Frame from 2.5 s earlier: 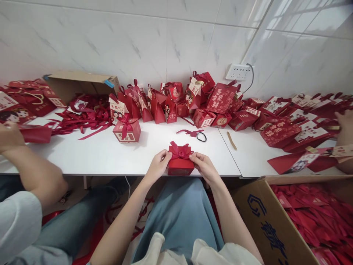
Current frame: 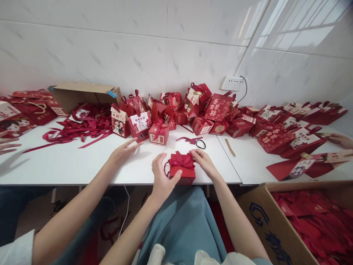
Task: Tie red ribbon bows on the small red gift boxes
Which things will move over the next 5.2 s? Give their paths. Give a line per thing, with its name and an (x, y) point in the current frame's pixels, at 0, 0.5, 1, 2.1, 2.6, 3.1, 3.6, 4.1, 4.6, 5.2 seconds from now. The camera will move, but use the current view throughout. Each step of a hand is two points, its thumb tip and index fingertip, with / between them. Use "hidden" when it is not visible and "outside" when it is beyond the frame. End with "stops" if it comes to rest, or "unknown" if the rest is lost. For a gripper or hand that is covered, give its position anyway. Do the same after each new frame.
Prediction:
small red gift box with ribbon bow: (182, 169) (175, 162) (176, 166) (176, 165) (177, 166) stops
left hand: (179, 168)/(167, 153) (155, 157)/(153, 155) (165, 156)/(167, 150) (167, 159)/(172, 157) (172, 161)/(173, 161) (176, 160)/(175, 159) (176, 158)/(175, 157) (178, 157)/(174, 159) (178, 157)/(176, 157) (175, 158)/(173, 162)
right hand: (191, 151)/(189, 153) (201, 159)/(201, 169) (193, 167)/(192, 170) (177, 176)/(169, 174) (182, 184)/(181, 179) (181, 179)/(180, 180) stops

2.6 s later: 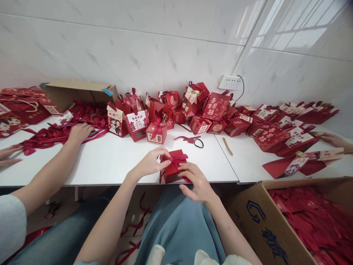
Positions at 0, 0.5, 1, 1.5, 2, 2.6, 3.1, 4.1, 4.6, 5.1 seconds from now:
left hand: (170, 160)/(170, 161) (173, 160)/(173, 159) (173, 158)/(173, 156) (175, 157)/(172, 158) (175, 157)/(174, 157) (173, 157)/(170, 161) (175, 161)/(173, 162) (167, 159)/(170, 159) (162, 158)/(163, 153) (167, 161)/(163, 169)
right hand: (180, 184)/(178, 179) (179, 179)/(178, 179) (179, 179)/(177, 180) (179, 179)/(178, 180) (179, 179)/(177, 180) (179, 178)/(177, 180) (179, 179)/(177, 180) (181, 189)/(178, 191) (194, 170)/(190, 173) (181, 156)/(186, 165)

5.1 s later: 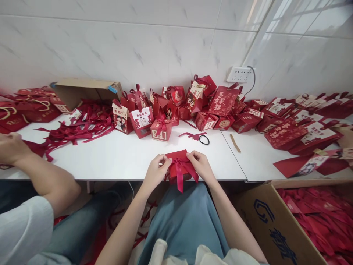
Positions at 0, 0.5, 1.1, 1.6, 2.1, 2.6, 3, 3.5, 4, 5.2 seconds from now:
small red gift box with ribbon bow: (179, 166) (179, 166) (180, 165) (180, 166) (180, 166) (188, 164) (206, 173) (227, 190) (237, 198) (257, 210)
left hand: (171, 158)/(168, 166) (170, 160)/(167, 169) (172, 160)/(167, 169) (172, 159)/(168, 167) (171, 159)/(168, 164) (188, 176)/(190, 178) (214, 198)/(218, 206) (239, 228)/(246, 241) (247, 243)/(255, 259) (267, 259)/outside
right hand: (186, 153)/(190, 162) (188, 153)/(192, 163) (189, 154)/(195, 163) (182, 161)/(178, 161) (187, 178)/(187, 147) (191, 178)/(207, 149) (206, 187)/(246, 165) (222, 202)/(291, 188) (229, 213)/(315, 207) (245, 223)/(350, 228)

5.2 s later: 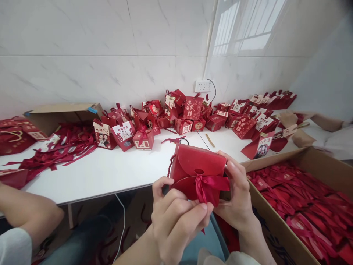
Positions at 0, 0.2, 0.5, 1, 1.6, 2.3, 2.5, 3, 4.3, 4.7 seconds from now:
small red gift box with ribbon bow: (198, 174) (203, 173) (207, 171) (229, 163) (279, 177) (263, 176) (270, 181) (312, 207) (343, 231) (309, 210)
left hand: (202, 200)/(206, 208) (207, 198)/(211, 206) (214, 195)/(216, 202) (186, 156)/(183, 152) (181, 169)/(195, 162) (226, 166)/(228, 158) (247, 166)/(242, 166) (303, 235)/(328, 250) outside (307, 236)/(321, 254)
right hand: (201, 191)/(231, 164) (205, 189)/(237, 164) (208, 188)/(241, 163) (244, 181)/(257, 156) (298, 185)/(263, 180) (257, 193)/(308, 180) (260, 195)/(308, 181) (308, 226)/outside (329, 250)/outside (314, 235)/outside

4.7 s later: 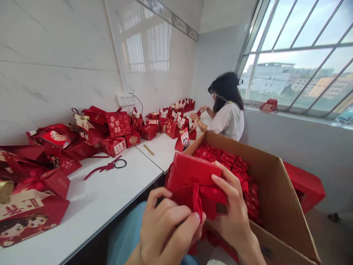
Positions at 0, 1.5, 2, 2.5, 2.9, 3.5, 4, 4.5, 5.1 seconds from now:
small red gift box with ribbon bow: (195, 184) hidden outside (151, 227) (156, 226) (158, 227) (158, 227) (165, 227) (167, 229)

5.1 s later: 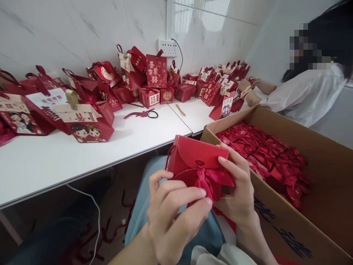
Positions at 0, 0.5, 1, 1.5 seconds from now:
small red gift box with ribbon bow: (198, 167) (200, 167) (263, 154) (315, 161)
left hand: (201, 195)/(208, 203) (205, 198)/(212, 208) (171, 145)/(169, 132) (162, 144)/(170, 132)
right hand: (201, 182)/(219, 158) (206, 181)/(222, 159) (297, 158)/(274, 155) outside/(336, 160)

